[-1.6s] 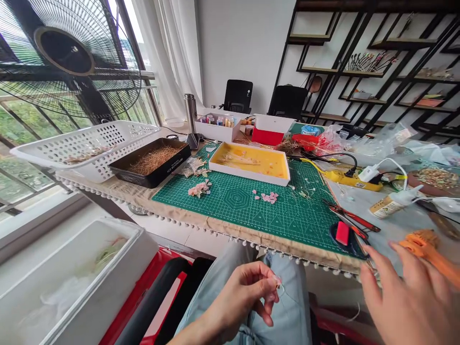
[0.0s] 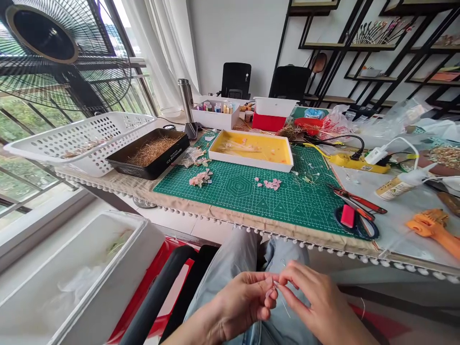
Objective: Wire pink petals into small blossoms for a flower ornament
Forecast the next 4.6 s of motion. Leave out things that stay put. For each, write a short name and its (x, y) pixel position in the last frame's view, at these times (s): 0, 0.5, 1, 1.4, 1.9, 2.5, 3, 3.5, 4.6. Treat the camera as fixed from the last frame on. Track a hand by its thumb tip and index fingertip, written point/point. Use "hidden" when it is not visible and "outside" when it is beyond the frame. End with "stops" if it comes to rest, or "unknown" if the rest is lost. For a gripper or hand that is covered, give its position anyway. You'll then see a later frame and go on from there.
pink petal blossom on thin wire: (275, 285) (274, 289) (264, 262) (266, 273) (267, 280) (269, 286) (271, 292) (272, 294) (268, 303)
left hand: (278, 280)/(283, 287) (283, 274)/(278, 283) (263, 247)/(265, 257) (267, 256)/(267, 266) (270, 266)/(271, 274) (275, 273)/(277, 283) (275, 280)/(278, 289) (276, 280)/(279, 291) (272, 290)/(280, 299)
right hand: (284, 280)/(283, 291) (309, 270)/(302, 273) (313, 286)/(293, 276) (300, 262)/(291, 279) (285, 256)/(291, 276) (283, 258)/(294, 276) (284, 260)/(296, 278) (285, 261)/(300, 280) (280, 270)/(298, 285)

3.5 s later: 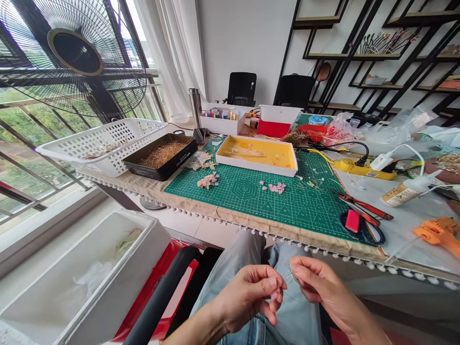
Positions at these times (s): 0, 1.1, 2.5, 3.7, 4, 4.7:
pink petal blossom on thin wire: (277, 292) (273, 300) (271, 301) (251, 250) (254, 251) (263, 255)
left hand: (281, 277)/(284, 290) (276, 287)/(284, 298) (273, 290)/(280, 300) (252, 246)/(255, 247) (255, 240)/(257, 244) (263, 246)/(262, 248)
right hand: (289, 261)/(304, 281) (285, 268)/(302, 285) (275, 269)/(286, 291) (245, 329)/outside unknown

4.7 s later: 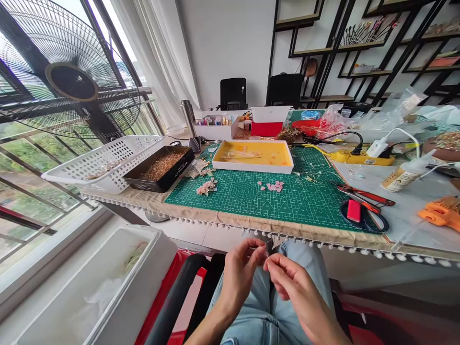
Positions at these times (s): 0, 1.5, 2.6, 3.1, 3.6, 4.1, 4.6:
pink petal blossom on thin wire: (266, 255) (267, 257) (261, 261) (257, 254) (263, 265) (264, 272) (265, 277)
left hand: (264, 246)/(265, 248) (267, 250)/(267, 257) (263, 247)/(262, 255) (257, 246)/(258, 252) (263, 251)/(261, 258) (266, 256)/(266, 263) (268, 263)/(268, 267)
right hand: (266, 258)/(266, 274) (266, 262)/(274, 286) (278, 256)/(273, 244) (279, 277)/(279, 291) (342, 249)/(344, 244) (279, 264)/(279, 275) (278, 259)/(278, 272)

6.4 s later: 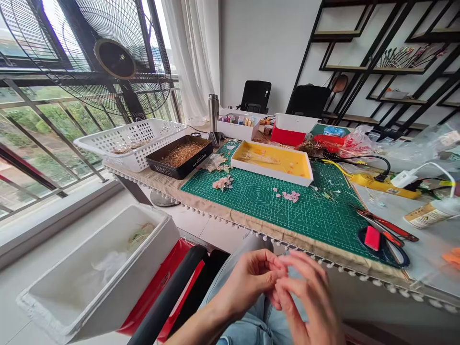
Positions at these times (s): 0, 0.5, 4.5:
pink petal blossom on thin wire: (279, 278) (279, 283) (260, 272)
left hand: (291, 270)/(284, 273) (283, 265)/(280, 271) (262, 249)/(261, 264)
right hand: (282, 293)/(273, 293) (359, 295)/(316, 294) (274, 263)/(273, 280)

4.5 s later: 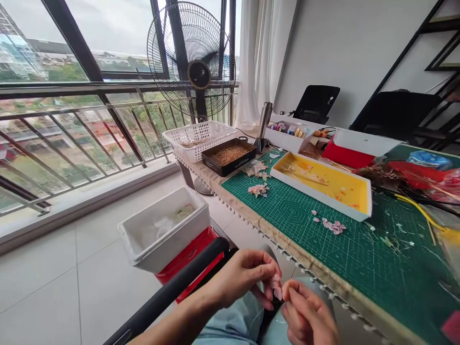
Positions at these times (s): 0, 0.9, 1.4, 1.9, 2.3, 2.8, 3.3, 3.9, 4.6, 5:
pink petal blossom on thin wire: (276, 287) (275, 285) (276, 291) (269, 280) (272, 291) (272, 299) (270, 299) (270, 299) (269, 299) (270, 302)
left hand: (284, 266)/(279, 280) (283, 271)/(280, 276) (282, 274)/(278, 281) (276, 267)/(272, 274) (278, 279)/(274, 283) (278, 287)/(275, 286) (275, 287)/(276, 288) (277, 295)/(279, 292) stops
right hand: (293, 285)/(287, 301) (292, 284)/(284, 289) (286, 281)/(282, 305) unknown

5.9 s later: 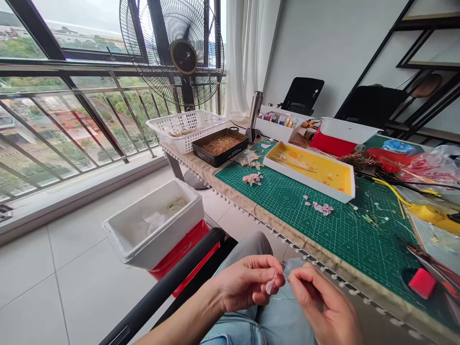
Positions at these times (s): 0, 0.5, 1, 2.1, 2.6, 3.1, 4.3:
pink petal blossom on thin wire: (270, 286) (268, 286) (271, 288) (282, 277) (276, 278) (260, 255) (276, 262)
left hand: (279, 275)/(279, 273) (278, 276)/(279, 276) (277, 275)/(277, 277) (289, 274)/(280, 275) (282, 269)/(275, 270) (258, 247)/(257, 251) (279, 240)/(276, 251)
right hand: (291, 279)/(287, 286) (291, 279)/(288, 292) (290, 281)/(284, 287) (285, 282)/(284, 281) (280, 285)/(271, 283) (399, 295)/(390, 317) (283, 252)/(271, 242)

